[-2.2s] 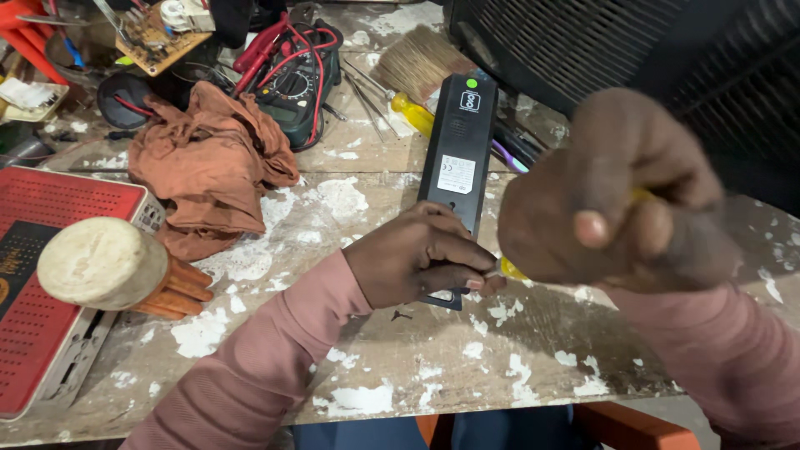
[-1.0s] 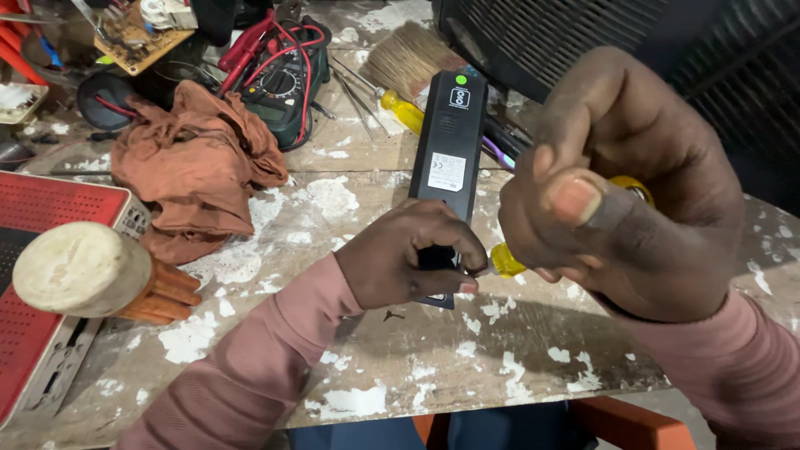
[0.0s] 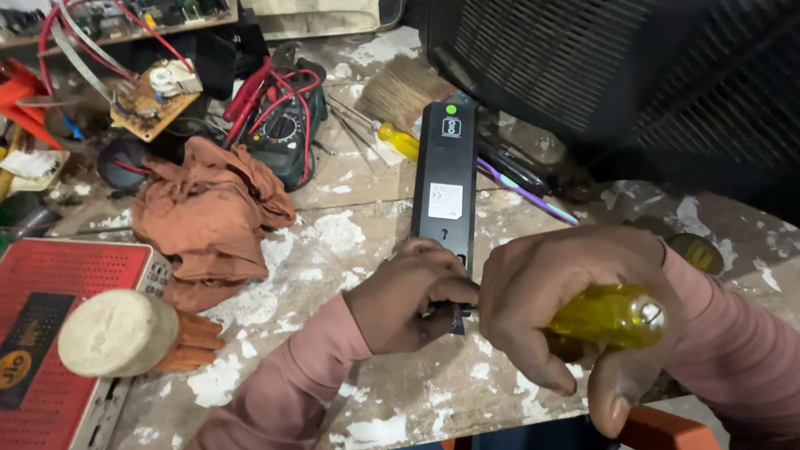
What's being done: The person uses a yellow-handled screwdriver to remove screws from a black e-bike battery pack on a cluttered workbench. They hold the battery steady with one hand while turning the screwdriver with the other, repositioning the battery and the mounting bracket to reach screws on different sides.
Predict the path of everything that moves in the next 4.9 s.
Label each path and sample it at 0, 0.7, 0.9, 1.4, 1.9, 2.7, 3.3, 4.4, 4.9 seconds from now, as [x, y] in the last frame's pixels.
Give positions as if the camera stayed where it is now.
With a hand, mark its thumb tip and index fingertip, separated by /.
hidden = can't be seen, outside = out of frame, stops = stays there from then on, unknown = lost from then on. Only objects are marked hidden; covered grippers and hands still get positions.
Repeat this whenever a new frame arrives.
large yellow-handled screwdriver: [575, 315] [570, 310] [560, 308] [598, 304] [562, 321] [556, 321] [528, 278] [514, 282] [529, 301]
left hand: [443, 322]/[483, 308] [437, 319]/[482, 305] [462, 327]/[473, 320] [475, 318]/[486, 300] [437, 319]/[464, 317] [432, 330]/[467, 312] [462, 320]/[476, 295] [463, 321]/[471, 292] [461, 318]/[471, 310]
right hand: [630, 421]/[583, 386] [614, 398]/[567, 382] [596, 407]/[538, 381] [612, 360]/[564, 299] [571, 411]/[534, 356] [564, 393]/[528, 345] [499, 345]/[500, 269] [526, 328]/[488, 257] [534, 326]/[497, 273]

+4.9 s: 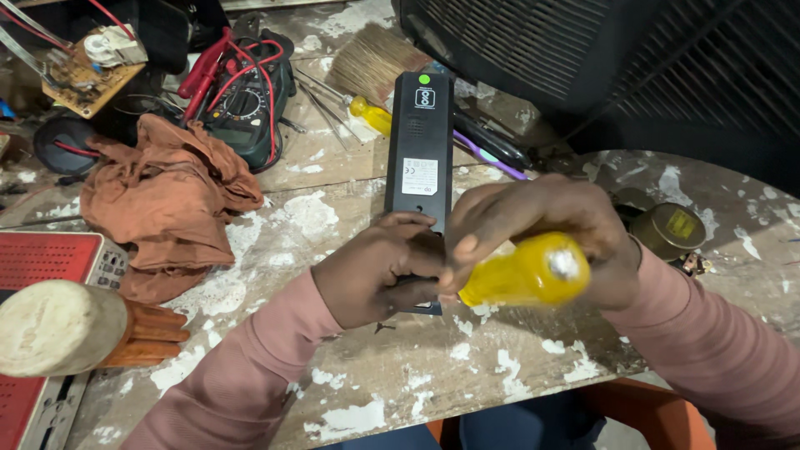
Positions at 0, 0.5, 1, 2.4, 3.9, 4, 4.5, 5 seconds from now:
large yellow-handled screwdriver: [506, 278] [522, 271] [602, 176] [510, 270] [510, 257] [509, 254] [514, 247] [514, 261]
left hand: [442, 299]/[453, 290] [456, 304]/[454, 275] [445, 273]/[470, 258] [445, 302]/[454, 290] [452, 303]/[452, 275] [451, 301]/[453, 270] [444, 289]/[459, 269] [447, 297]/[457, 272]
right hand: [512, 303]/[473, 250] [501, 340]/[495, 251] [634, 201]/[561, 150] [535, 315]/[464, 236] [483, 325]/[473, 234] [482, 319]/[468, 238] [515, 302]/[457, 224] [510, 315]/[503, 218]

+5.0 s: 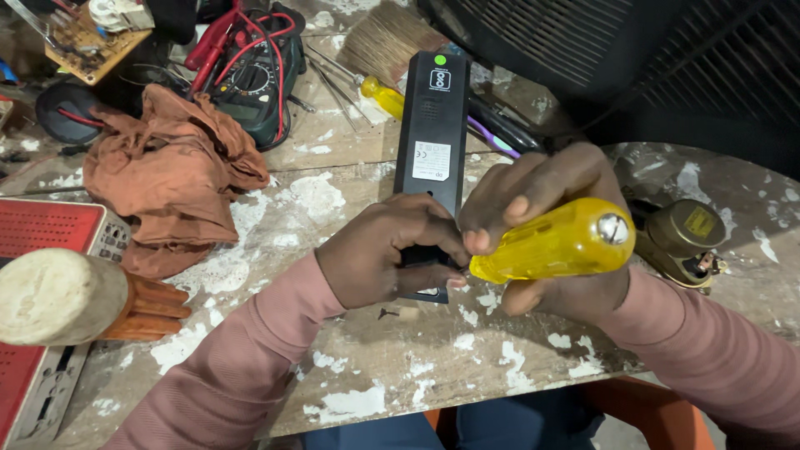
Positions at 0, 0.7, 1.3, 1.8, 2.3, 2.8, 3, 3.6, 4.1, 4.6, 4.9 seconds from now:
large yellow-handled screwdriver: [528, 251] [516, 271] [518, 249] [514, 268] [525, 235] [508, 245] [508, 229] [509, 241] [504, 220] [515, 210] [510, 216]
left hand: [452, 287]/[464, 261] [458, 297]/[464, 268] [437, 291]/[457, 276] [456, 294]/[461, 259] [458, 287]/[464, 266] [463, 293]/[456, 265] [458, 300]/[468, 264] [462, 294]/[467, 266] [456, 286]/[472, 267] [464, 285]/[453, 243] [465, 286]/[449, 254]
right hand: [520, 307]/[518, 207] [531, 323]/[526, 218] [529, 285]/[470, 218] [490, 330]/[481, 241] [517, 278]/[469, 220] [496, 303]/[484, 211] [518, 261]/[502, 179] [513, 295]/[479, 212] [533, 237]/[471, 180] [489, 274]/[483, 191] [483, 269]/[468, 213]

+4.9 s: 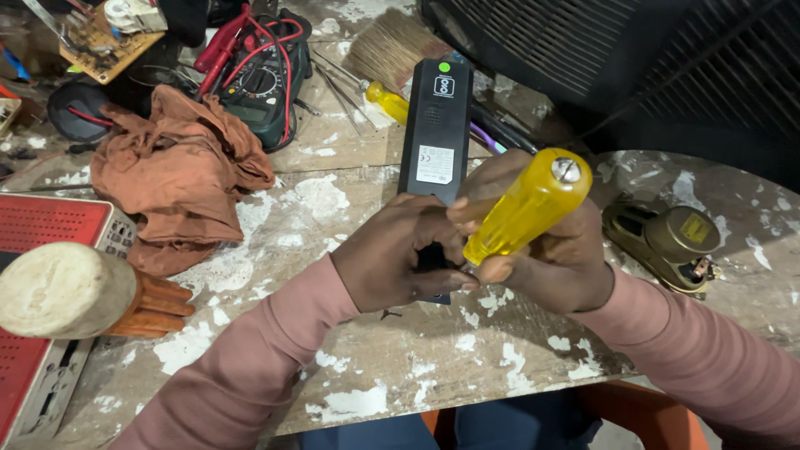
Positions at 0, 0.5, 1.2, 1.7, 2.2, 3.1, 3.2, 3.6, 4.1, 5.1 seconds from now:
large yellow-handled screwdriver: [512, 219] [528, 223] [523, 222] [532, 225] [525, 244] [530, 255] [528, 250] [529, 222] [513, 267] [532, 237]
left hand: [466, 289]/[450, 258] [458, 286]/[465, 265] [453, 291]/[459, 267] [449, 286]/[465, 273] [458, 292]/[458, 256] [467, 294]/[461, 268] [462, 291]/[471, 251] [458, 292]/[462, 266] stops
right hand: [486, 271]/[471, 216] [511, 270]/[498, 183] [496, 268]/[485, 207] [507, 272]/[484, 197] [494, 300]/[471, 218] [481, 301]/[482, 206] [481, 295]/[489, 199] [506, 277]/[497, 190] [476, 322]/[466, 232] [465, 301]/[464, 228]

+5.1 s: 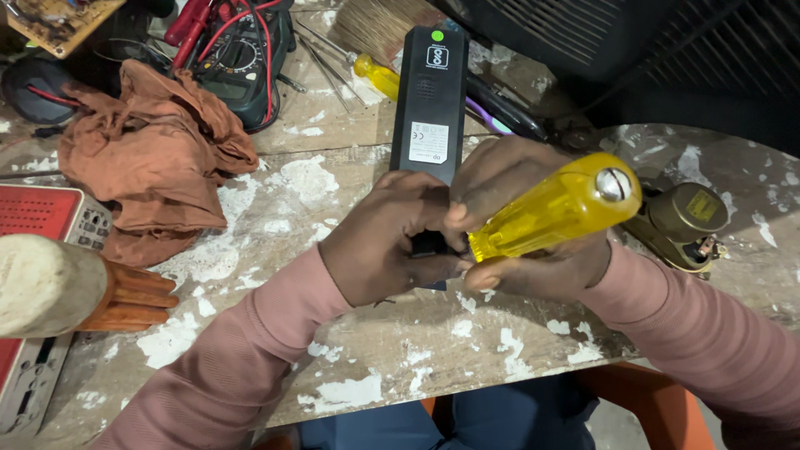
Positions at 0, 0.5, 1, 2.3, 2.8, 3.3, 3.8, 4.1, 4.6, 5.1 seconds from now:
large yellow-handled screwdriver: [531, 219] [530, 186] [528, 211] [528, 197] [522, 200] [517, 210] [540, 186] [520, 211] [534, 196] [529, 195]
right hand: [461, 286]/[459, 210] [482, 241]/[491, 165] [470, 264]/[465, 195] [475, 262]/[458, 181] [487, 265]/[457, 201] [465, 275]/[456, 203] [497, 236]/[474, 183] [477, 266]/[469, 193] [480, 262]/[474, 194] [481, 257]/[466, 197]

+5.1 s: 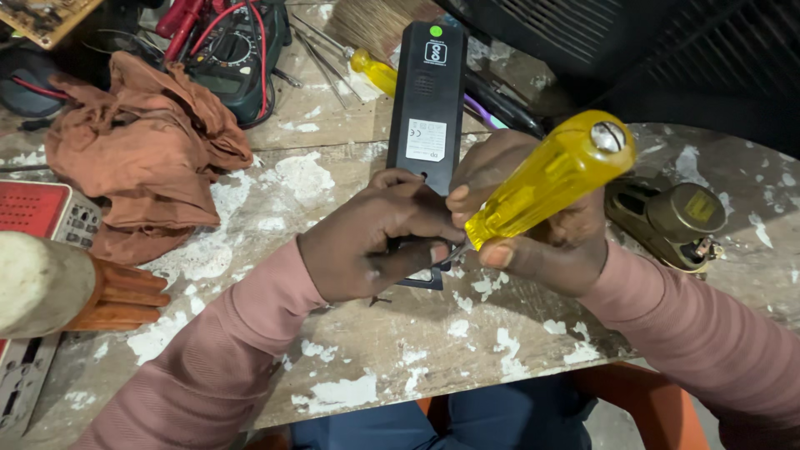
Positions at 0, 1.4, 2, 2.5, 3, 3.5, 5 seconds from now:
large yellow-handled screwdriver: [528, 195] [523, 223] [528, 242] [529, 218] [544, 221] [544, 219] [513, 224]
left hand: [444, 264]/[470, 246] [449, 278]/[464, 233] [453, 285]/[462, 239] [434, 281]/[459, 252] [455, 279]/[455, 246] [451, 280]/[457, 247] [444, 277]/[444, 251]
right hand: [478, 256]/[464, 196] [472, 273]/[504, 165] [485, 297]/[485, 216] [486, 271]/[460, 208] [479, 288]/[479, 215] [496, 279]/[456, 223] [466, 283]/[464, 203]

